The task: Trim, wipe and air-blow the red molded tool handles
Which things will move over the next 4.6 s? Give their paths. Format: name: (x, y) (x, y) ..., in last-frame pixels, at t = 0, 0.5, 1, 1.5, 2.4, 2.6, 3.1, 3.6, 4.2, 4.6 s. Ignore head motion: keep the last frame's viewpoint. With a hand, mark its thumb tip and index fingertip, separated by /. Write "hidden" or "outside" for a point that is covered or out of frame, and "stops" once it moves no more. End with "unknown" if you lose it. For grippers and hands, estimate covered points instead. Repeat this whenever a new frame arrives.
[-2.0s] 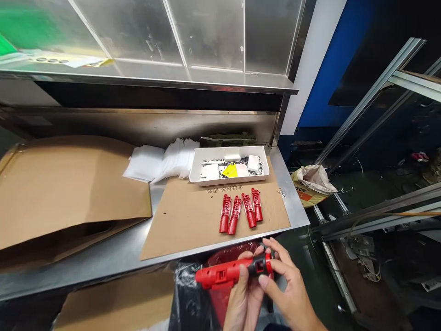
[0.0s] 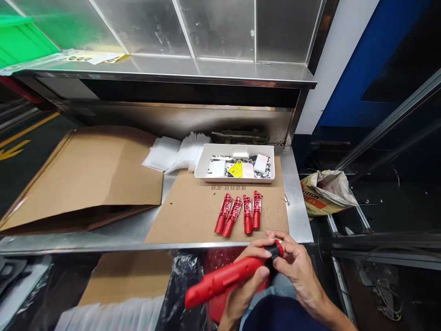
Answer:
red tool handle with black grip: (234, 274) (242, 256) (248, 258) (256, 249) (228, 237) (233, 249) (221, 310) outside outside outside
small metal clippers: (285, 200) (285, 200) (285, 200) (285, 200) (281, 199) (280, 207) outside outside outside outside
left hand: (266, 271)/(267, 261) (243, 254)/(249, 245) (249, 257)/(257, 248) (253, 244)/(264, 239) (229, 239)/(236, 235) (228, 254)/(235, 241) (201, 325)/(222, 276) outside/(209, 306) outside/(217, 308) outside/(217, 305)
right hand: (270, 259)/(264, 259) (284, 264)/(282, 270) (267, 271)/(258, 265) (268, 264)/(275, 263) (276, 193)/(279, 194) (276, 206)/(278, 197) outside outside outside outside

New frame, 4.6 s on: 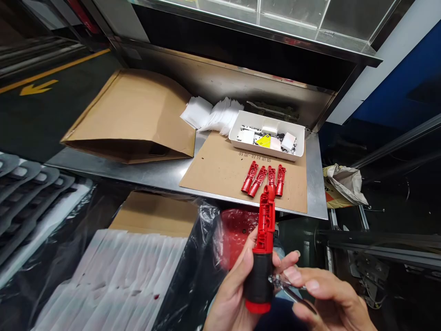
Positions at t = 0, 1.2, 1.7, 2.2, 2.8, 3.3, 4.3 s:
red tool handle with black grip: (263, 250) (271, 253) (273, 257) (276, 258) (277, 259) (277, 261) (275, 234)
small metal clippers: (291, 291) hidden (305, 312) (311, 316) (317, 324) outside (300, 202)
left hand: (250, 250)/(260, 229) (259, 253)/(267, 229) (261, 259)/(267, 233) (265, 260)/(270, 234) (266, 260)/(265, 236) (264, 261)/(268, 236) (267, 233)/(274, 221)

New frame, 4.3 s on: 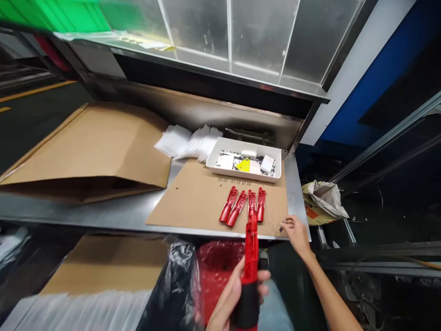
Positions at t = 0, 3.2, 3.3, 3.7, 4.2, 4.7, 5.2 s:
red tool handle with black grip: (251, 273) hidden (226, 289) (217, 311) (225, 294) (230, 289) (226, 294)
small metal clippers: (282, 228) (266, 220) stops
white wiping sponge: (267, 164) (245, 242) (254, 219) (235, 279) (253, 248) (258, 242) (239, 262)
right hand: (281, 220)/(284, 219) (241, 265)/(229, 245) (243, 264)/(231, 244) (239, 279)/(224, 261) (243, 282)/(227, 267) (245, 281)/(229, 270) (235, 284)/(217, 269)

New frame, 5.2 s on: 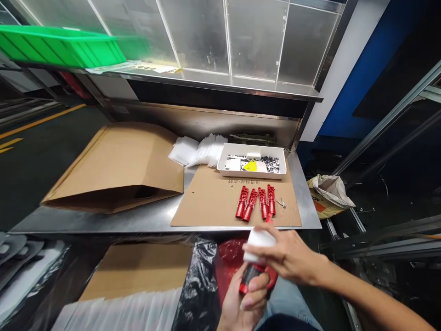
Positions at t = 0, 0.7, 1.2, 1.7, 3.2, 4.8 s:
red tool handle with black grip: (255, 265) (257, 265) (256, 267) (252, 266) (258, 253) hidden
white wiping sponge: (260, 245) (270, 241) (268, 244) (258, 257) (271, 212) (280, 216)
left hand: (255, 267)/(252, 288) (254, 268)/(255, 281) (252, 266)/(250, 289) (250, 270)/(254, 287) (259, 262)/(252, 242) unknown
right hand: (261, 257)/(245, 247) (269, 262)/(251, 257) (272, 263)/(253, 261) (265, 259)/(247, 247) (274, 229)/(258, 223) (278, 223)/(267, 208)

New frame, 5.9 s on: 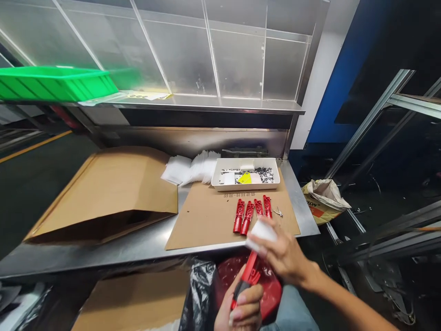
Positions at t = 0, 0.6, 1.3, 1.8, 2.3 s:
red tool handle with black grip: (249, 268) (263, 254) (273, 240) stops
white wiping sponge: (261, 235) (278, 222) (289, 223) (287, 223) (285, 222)
left hand: (248, 270)/(236, 302) (256, 255)/(263, 249) (271, 236)/(275, 237) stops
right hand: (261, 249)/(249, 236) (277, 232)/(269, 225) (289, 231)/(281, 225) stops

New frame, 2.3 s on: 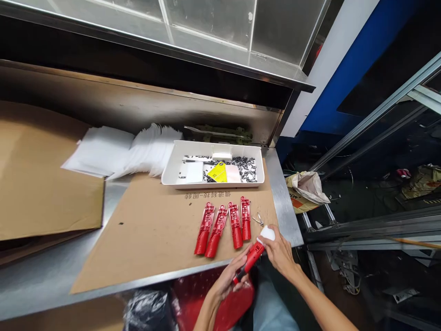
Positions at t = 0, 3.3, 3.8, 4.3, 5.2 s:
red tool handle with black grip: (251, 258) hidden (358, 278) (358, 281) (350, 266)

